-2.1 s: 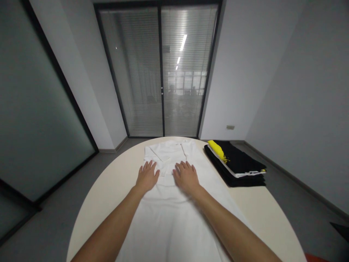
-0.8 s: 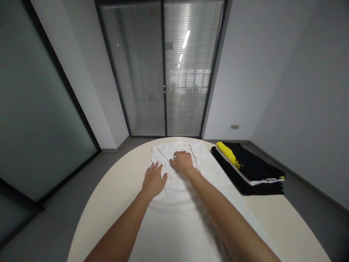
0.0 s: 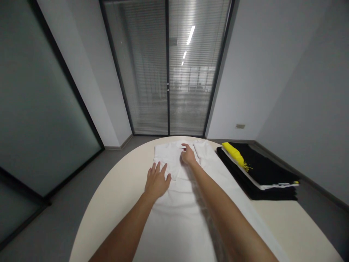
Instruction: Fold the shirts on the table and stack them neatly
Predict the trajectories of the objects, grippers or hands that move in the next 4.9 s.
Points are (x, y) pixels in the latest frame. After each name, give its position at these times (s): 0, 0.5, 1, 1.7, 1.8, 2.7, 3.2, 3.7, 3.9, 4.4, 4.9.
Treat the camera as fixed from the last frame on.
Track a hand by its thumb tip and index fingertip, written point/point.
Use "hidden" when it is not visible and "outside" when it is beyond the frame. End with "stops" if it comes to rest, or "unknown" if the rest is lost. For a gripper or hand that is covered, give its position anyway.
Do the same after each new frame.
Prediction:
white shirt: (184, 202) (186, 205) (186, 206) (185, 205) (185, 205) (186, 207) (188, 208) (195, 210) (196, 210) (196, 209) (196, 206)
left hand: (168, 175)/(166, 164) (169, 174)/(166, 164) (162, 171)/(156, 168) (156, 167)/(152, 167) (156, 167)/(152, 167) (155, 168)/(153, 165) (166, 165)/(167, 158) (188, 182)/(193, 174) (183, 183)/(189, 181) (188, 196)/(185, 178) (187, 194)/(185, 179)
right hand: (184, 153)/(182, 146) (195, 160)/(201, 156) (197, 164)/(202, 158) (197, 162)/(202, 157) (198, 162)/(201, 157) (174, 192)/(170, 176) (177, 176)/(173, 170) (187, 163)/(185, 157) (185, 168)/(181, 164) (187, 171)/(179, 165) (177, 164)/(173, 158)

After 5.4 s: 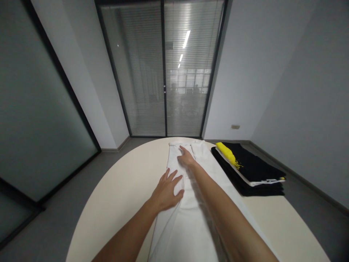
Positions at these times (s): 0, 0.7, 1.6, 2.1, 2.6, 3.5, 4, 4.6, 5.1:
white shirt: (192, 202) (192, 201) (193, 196) (192, 193) (193, 194) (192, 195) (193, 195) (195, 196) (197, 200)
left hand: (182, 191)/(183, 177) (180, 189)/(187, 184) (179, 186)/(181, 174) (179, 186)/(182, 174) (180, 186)/(182, 173) (186, 192)/(189, 190) (183, 187)/(186, 180) (183, 189)/(184, 175) (183, 198)/(181, 197)

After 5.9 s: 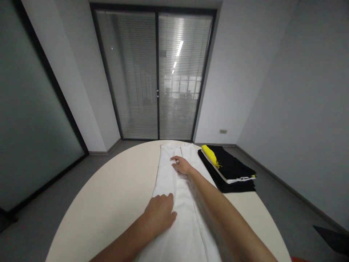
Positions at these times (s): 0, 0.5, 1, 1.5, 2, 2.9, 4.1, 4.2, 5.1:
white shirt: (184, 202) (187, 200) (191, 204) (191, 201) (188, 200) (188, 204) (188, 204) (188, 203) (185, 199)
left hand: (174, 212)/(172, 206) (187, 219)/(188, 223) outside/(206, 240) outside/(199, 217) outside/(192, 211) (185, 241)/(189, 248) (189, 255)/(195, 218) (189, 255)/(194, 210) unknown
right hand: (173, 166)/(171, 160) (179, 164)/(176, 160) (188, 170)/(186, 163) (184, 173)/(186, 165) (184, 171)/(185, 163) (189, 193)/(182, 190) (187, 190)/(183, 188) (184, 184)/(182, 186) (178, 164)/(180, 167)

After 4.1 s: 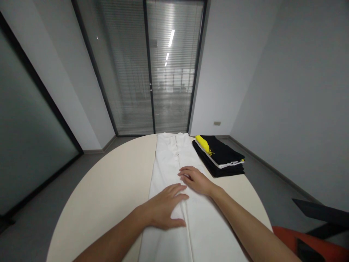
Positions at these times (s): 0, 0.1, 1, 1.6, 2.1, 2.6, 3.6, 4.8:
left hand: (185, 230)/(190, 200) (184, 230)/(188, 193) unknown
right hand: (182, 177)/(178, 176) (179, 171)/(177, 174) (174, 155)/(176, 158) (177, 153)/(177, 154) (177, 153)/(176, 153) (176, 157)/(175, 155) (176, 167)/(178, 158) outside/(181, 254)

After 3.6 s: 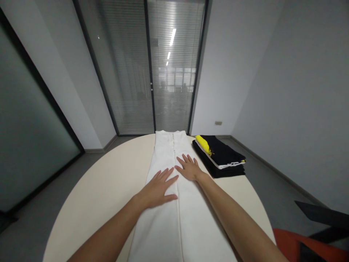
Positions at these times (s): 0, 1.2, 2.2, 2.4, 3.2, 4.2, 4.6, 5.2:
white shirt: (178, 185) (176, 186) (176, 173) (176, 170) (174, 168) (173, 192) (172, 192) (173, 186)
left hand: (177, 199)/(179, 178) (160, 196)/(160, 192) (159, 173)/(160, 173) (157, 170)/(157, 169) (158, 200)/(161, 191) (165, 189)/(160, 185) (162, 197)/(165, 192) (163, 180)/(168, 172)
right hand: (175, 167)/(177, 158) outside/(177, 256) (195, 172)/(187, 181) (200, 186)/(191, 178) (185, 202)/(180, 191) (181, 193)/(181, 188) (183, 203)/(183, 197) (180, 181)/(176, 178)

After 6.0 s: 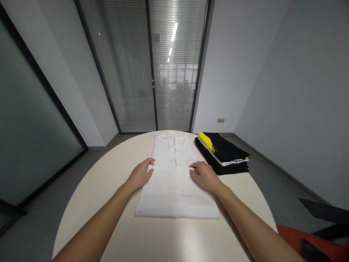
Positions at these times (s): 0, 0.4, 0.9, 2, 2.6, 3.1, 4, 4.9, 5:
white shirt: (176, 178) (175, 175) (175, 175) (178, 203) (180, 204) (178, 203) (178, 200) stops
left hand: (152, 169)/(155, 161) (152, 164)/(152, 158) (150, 166)/(152, 158) (155, 168)/(154, 161) (157, 169)/(165, 164) (157, 170)/(166, 167) (154, 168)/(164, 160) (152, 166)/(154, 159) (152, 165)/(154, 158)
right hand: (191, 171)/(189, 168) (191, 166)/(188, 164) (180, 214)/(179, 198) outside (176, 196)/(172, 187) (182, 163)/(182, 160) (169, 143)/(169, 143) (190, 148)/(189, 146) (191, 147)/(188, 145)

